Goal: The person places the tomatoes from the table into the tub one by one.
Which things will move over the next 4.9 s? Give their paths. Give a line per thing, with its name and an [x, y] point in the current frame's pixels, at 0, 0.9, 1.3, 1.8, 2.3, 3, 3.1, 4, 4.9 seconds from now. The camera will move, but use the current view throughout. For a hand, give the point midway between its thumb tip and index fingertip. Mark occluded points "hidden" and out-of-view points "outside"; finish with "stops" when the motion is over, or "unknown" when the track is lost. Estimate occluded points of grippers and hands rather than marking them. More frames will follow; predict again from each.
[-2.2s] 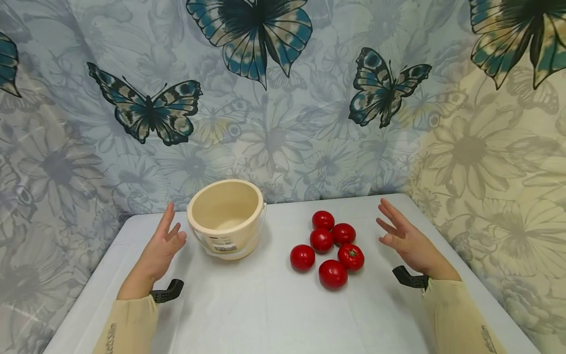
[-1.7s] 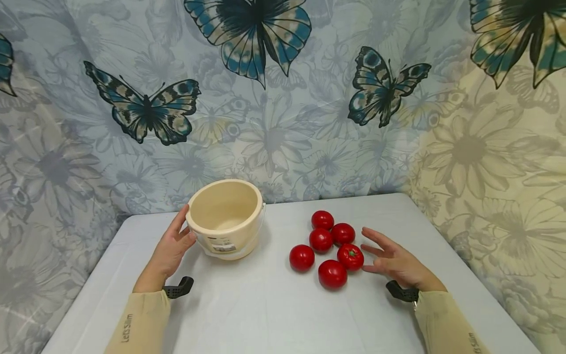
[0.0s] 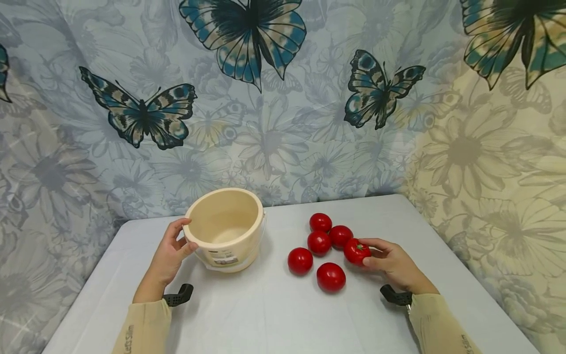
red tomato with green stem: [357, 252] [292, 194] [248, 204] [245, 205] [229, 231] stops
right hand: [369, 252] [303, 192] [255, 201] [249, 203] [250, 205] [255, 204] [259, 205] [344, 250] [350, 267]

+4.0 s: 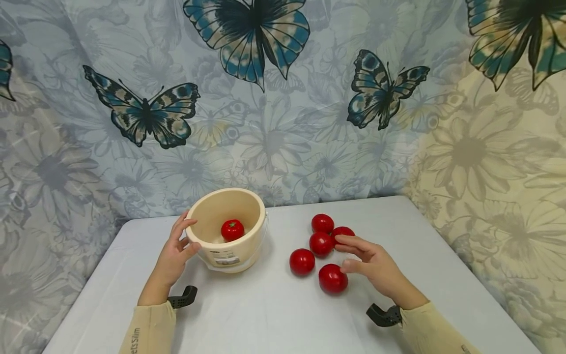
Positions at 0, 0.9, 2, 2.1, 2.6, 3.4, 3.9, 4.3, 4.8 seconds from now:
red tomato: [333, 279] [333, 279] [330, 277] [329, 275] [318, 257] [245, 213] [235, 211] [231, 211] [223, 239]
right hand: [346, 251] [352, 269] [342, 274] [344, 272] [332, 253] [256, 209] [244, 207] [238, 207] [235, 207]

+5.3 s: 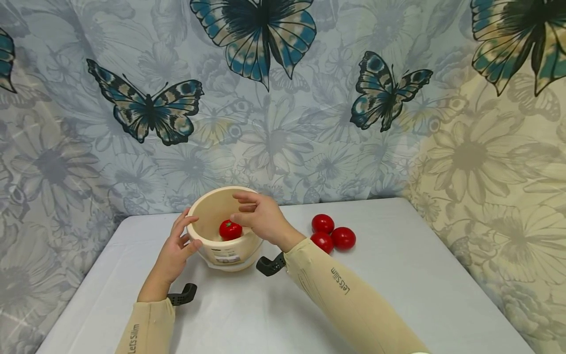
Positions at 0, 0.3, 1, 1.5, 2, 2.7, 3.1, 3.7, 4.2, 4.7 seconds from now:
right hand: [238, 206] [245, 209] [291, 243] [338, 255] [369, 248] [369, 240] [365, 235] [359, 230] [350, 233] [351, 235]

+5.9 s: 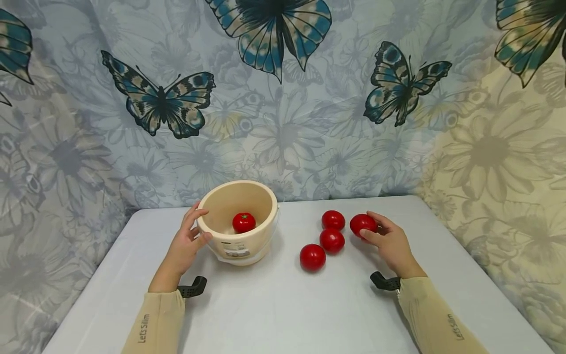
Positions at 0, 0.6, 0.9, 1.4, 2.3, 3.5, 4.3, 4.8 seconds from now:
red tomato: [363, 226] [354, 221] [347, 217] [327, 201] [279, 188] [257, 226] stops
right hand: [373, 221] [362, 216] [354, 210] [335, 195] [285, 182] [263, 193] [326, 220] [339, 256]

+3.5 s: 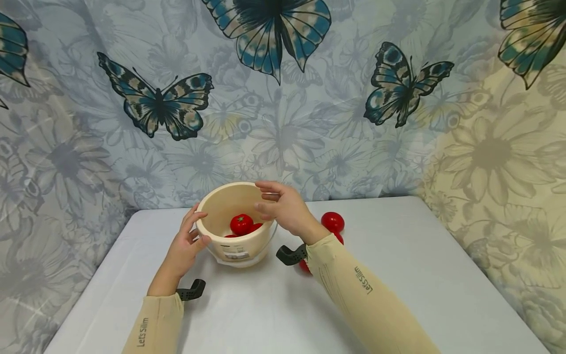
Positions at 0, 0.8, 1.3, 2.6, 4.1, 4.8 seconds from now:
red tomato: [305, 265] [305, 265] [305, 265] [310, 260] [281, 214] [259, 201]
right hand: [262, 195] [325, 223] [338, 259] [314, 258] [286, 210] [260, 196]

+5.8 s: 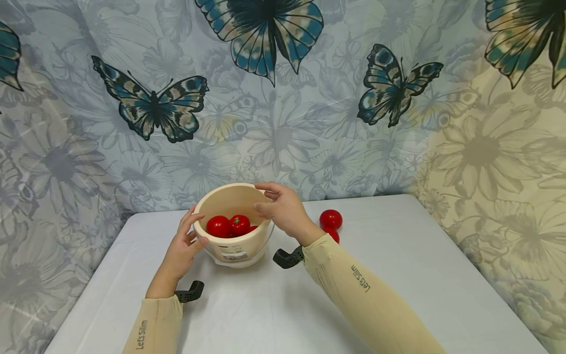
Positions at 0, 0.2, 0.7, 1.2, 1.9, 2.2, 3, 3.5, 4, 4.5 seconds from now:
red tomato: [332, 237] [332, 237] [332, 237] [332, 237] [332, 237] [332, 237] [325, 240] [326, 241] [325, 229] [294, 213]
right hand: [261, 196] [262, 196] [281, 211] [306, 235] [355, 240] [355, 242] [334, 236] [335, 237] [337, 227] [309, 206]

